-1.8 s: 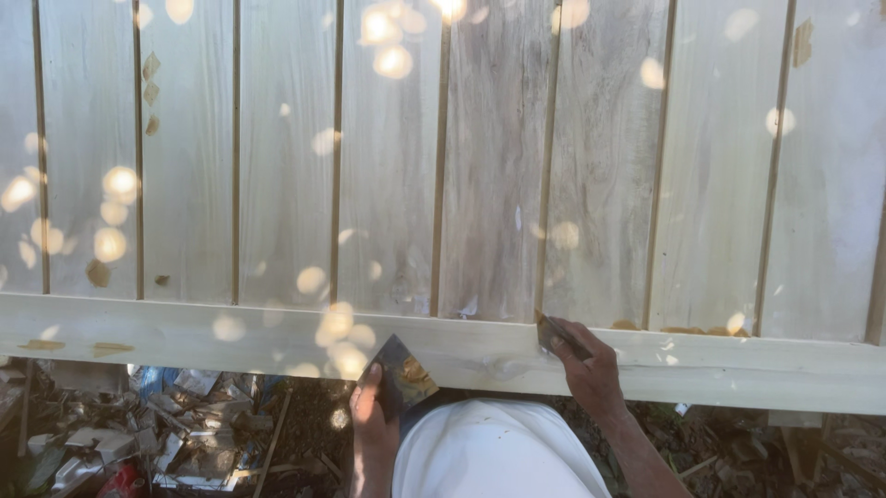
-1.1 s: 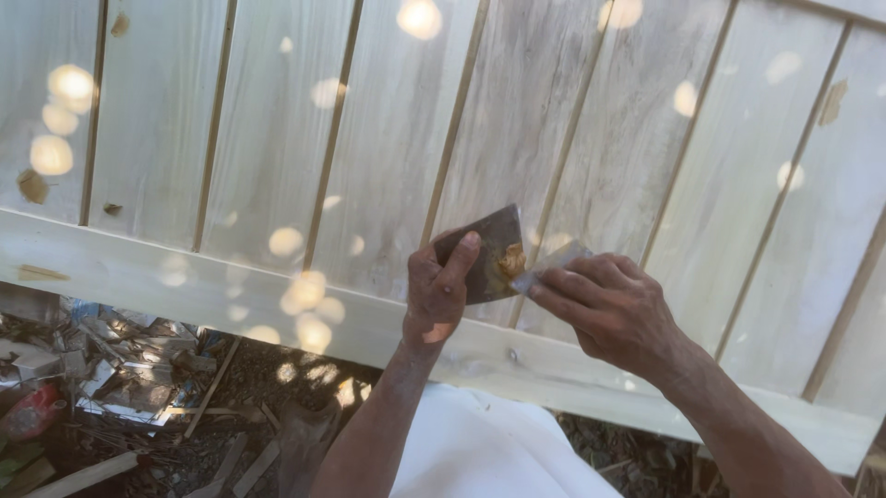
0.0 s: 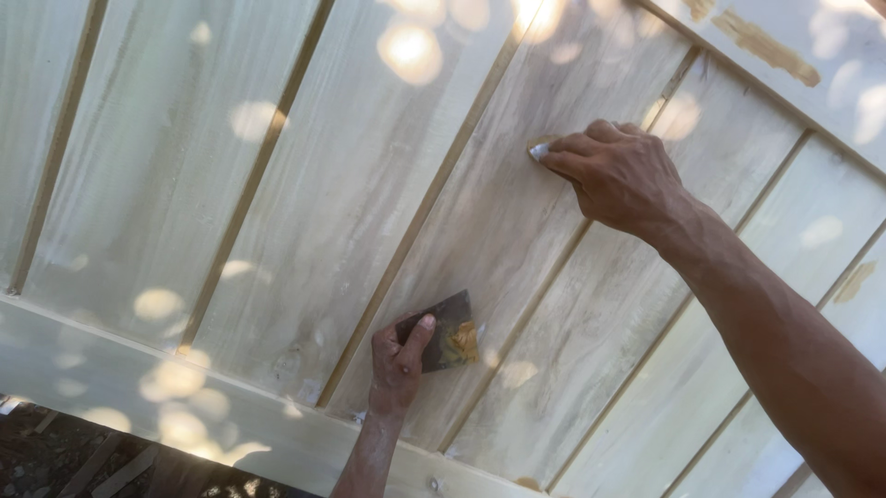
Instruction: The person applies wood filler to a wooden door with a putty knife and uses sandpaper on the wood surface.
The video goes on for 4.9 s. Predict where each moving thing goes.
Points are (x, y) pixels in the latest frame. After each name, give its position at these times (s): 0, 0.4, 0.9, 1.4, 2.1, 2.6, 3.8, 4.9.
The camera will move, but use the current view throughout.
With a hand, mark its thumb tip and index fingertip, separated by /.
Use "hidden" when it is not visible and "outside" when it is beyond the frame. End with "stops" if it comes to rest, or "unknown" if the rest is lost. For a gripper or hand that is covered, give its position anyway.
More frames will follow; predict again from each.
dark metal scraper with a lump of wood filler: (440, 333) (443, 329) (445, 336) (407, 350) (307, 454) (289, 454) (232, 426) (233, 427)
thin metal putty blade: (548, 152) (559, 127) (452, 167) (649, 280) outside outside (315, 370) (361, 396)
left hand: (428, 314)/(436, 323) (430, 316)/(440, 325) (433, 314)/(441, 314) (386, 334)/(401, 333) (279, 441)/(298, 421) (252, 449)/(270, 424) (193, 477)/(220, 432) (200, 472)/(224, 428)
right hand: (571, 161)/(543, 156) (584, 134)/(553, 135) (479, 162)/(457, 163) (646, 286)/(644, 260) outside outside (350, 359)/(333, 404) (389, 412)/(335, 407)

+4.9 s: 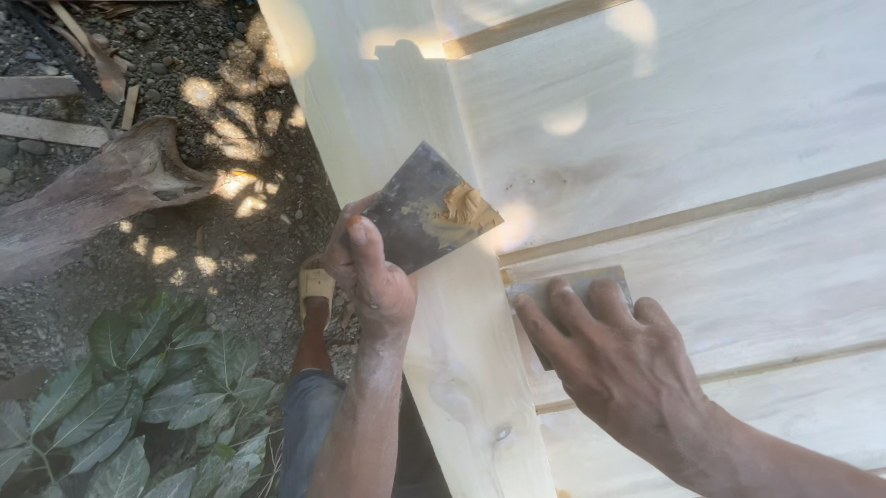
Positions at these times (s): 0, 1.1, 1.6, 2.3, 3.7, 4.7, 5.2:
dark metal scraper with a lump of wood filler: (422, 212) (428, 201) (426, 202) (419, 210) (413, 207) (420, 197) (416, 195)
thin metal putty blade: (570, 310) (551, 270) (628, 389) (582, 410) (594, 399) (593, 385) (593, 397)
left hand: (355, 225)/(394, 202) (361, 219)/(393, 190) (358, 211)/(379, 221) (352, 215)/(380, 203) (346, 212)/(367, 236) (351, 210)/(378, 200) (351, 196)/(366, 228)
right hand: (581, 351)/(528, 295) (595, 280)/(556, 292) (634, 434)/(585, 401) (566, 433)/(549, 411) (590, 445)/(557, 408) (608, 438)/(567, 403) (601, 447)/(574, 421)

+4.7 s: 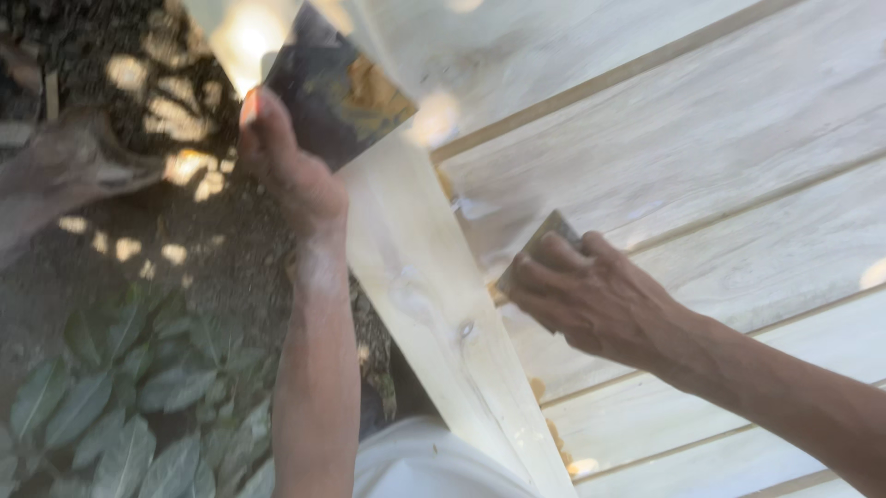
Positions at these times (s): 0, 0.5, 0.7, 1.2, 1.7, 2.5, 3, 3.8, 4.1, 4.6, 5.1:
dark metal scraper with a lump of wood filler: (332, 91) (326, 87) (312, 70) (482, 416) (384, 422) (127, 173) outside outside outside outside outside
thin metal putty blade: (543, 263) (545, 276) (557, 315) (576, 474) (521, 495) (407, 297) (442, 83) (491, 102) (502, 121) (528, 65) (547, 83)
left hand: (256, 105)/(294, 105) (254, 91)/(287, 136) (236, 77)/(271, 56) (448, 407)/(443, 336) (341, 425)/(370, 347) outside/(119, 129) outside outside outside outside outside
right hand: (563, 308)/(521, 284) (558, 319)/(531, 302) (591, 341)/(548, 319) (580, 481)/(599, 445) outside (470, 334)/(395, 291) (469, 101)/(435, 74) (492, 147)/(448, 124) (514, 178)/(452, 145) (546, 107)/(493, 99) (556, 141)/(513, 119)

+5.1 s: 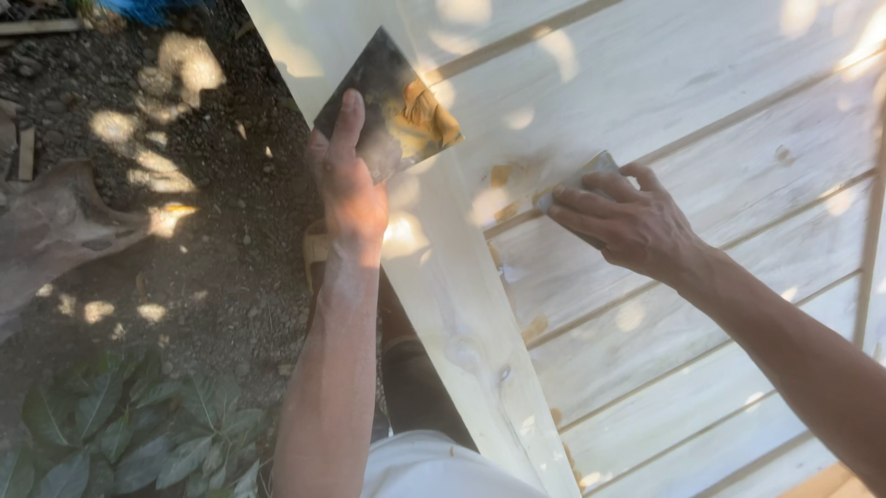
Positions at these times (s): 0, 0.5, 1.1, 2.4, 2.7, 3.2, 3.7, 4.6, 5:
dark metal scraper with a lump of wood filler: (388, 108) (397, 109) (390, 118) outside outside outside (526, 491) outside (492, 474)
thin metal putty blade: (579, 188) (555, 202) (541, 238) outside outside outside outside outside outside
left hand: (359, 101)/(367, 83) (364, 95)/(365, 82) (365, 123)/(368, 111) outside outside outside (533, 471)/(536, 454) (558, 487)/(557, 458) (503, 462)/(501, 438)
right hand: (585, 227)/(555, 212) (573, 213)/(545, 204) (575, 264)/(544, 249) outside/(613, 496) outside outside outside outside outside

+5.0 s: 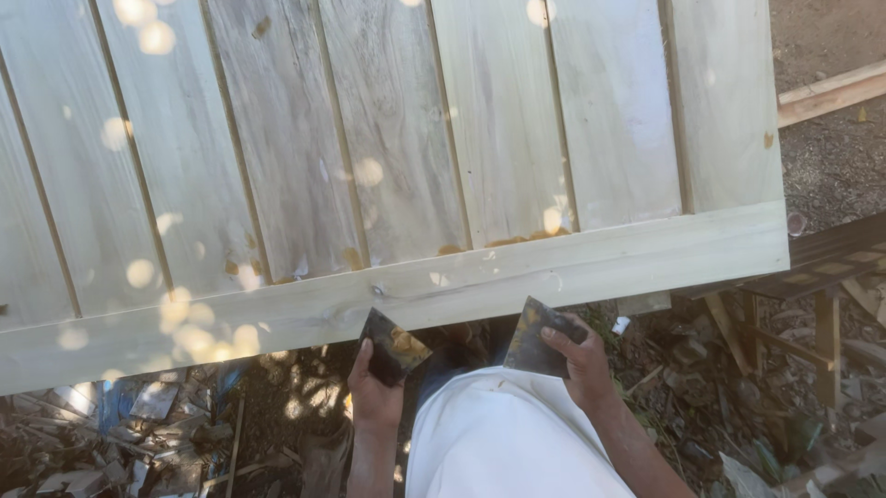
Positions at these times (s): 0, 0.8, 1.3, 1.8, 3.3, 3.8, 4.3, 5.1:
dark metal scraper with a lump of wood filler: (393, 349) (480, 312) (494, 305) (471, 305) (415, 287) stops
thin metal putty blade: (543, 342) (654, 245) (588, 246) (526, 256) (483, 216) (474, 205) (471, 192) (467, 120)
left hand: (366, 345)/(376, 330) (454, 308)/(458, 294) (469, 308)/(467, 294) (457, 312)/(465, 301) (399, 299)/(397, 292) stops
right hand: (547, 332)/(545, 316) (660, 239)/(645, 224) (611, 245)/(589, 244) (563, 263)/(529, 276) (512, 216)/(487, 238) (501, 206)/(474, 225) (497, 194)/(475, 214) (486, 125)/(465, 145)

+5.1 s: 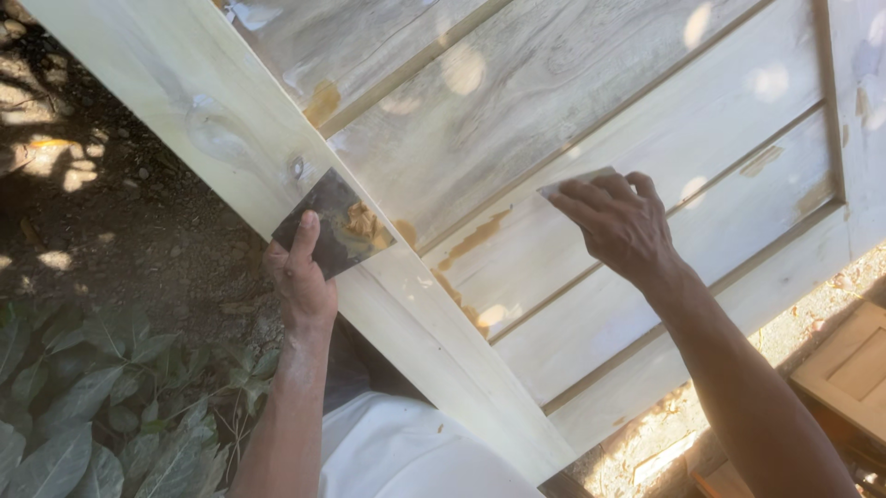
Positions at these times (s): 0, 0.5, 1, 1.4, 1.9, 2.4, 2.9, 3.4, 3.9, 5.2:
dark metal scraper with a lump of wood filler: (334, 225) (333, 229) (329, 251) (333, 227) (337, 231) (417, 371) (377, 401) (365, 406) (373, 422) outside
thin metal putty blade: (576, 185) (592, 172) (598, 189) (562, 230) (509, 349) (549, 372) (549, 396) (530, 394) (544, 411) outside
left hand: (309, 223)/(307, 200) (311, 219)/(307, 198) (307, 227)/(295, 198) (303, 217)/(302, 198) (308, 223)/(298, 198) (404, 358)/(401, 332) (363, 385)/(368, 365) (345, 399)/(358, 378) (354, 410)/(365, 382) outside
right hand: (577, 209)/(545, 196) (596, 200)/(567, 187) (611, 196)/(577, 184) (578, 244)/(543, 227) (510, 357)/(515, 334) (555, 373)/(562, 351) (559, 393)/(564, 373) (539, 397)/(545, 377) (554, 410)/(559, 395) outside

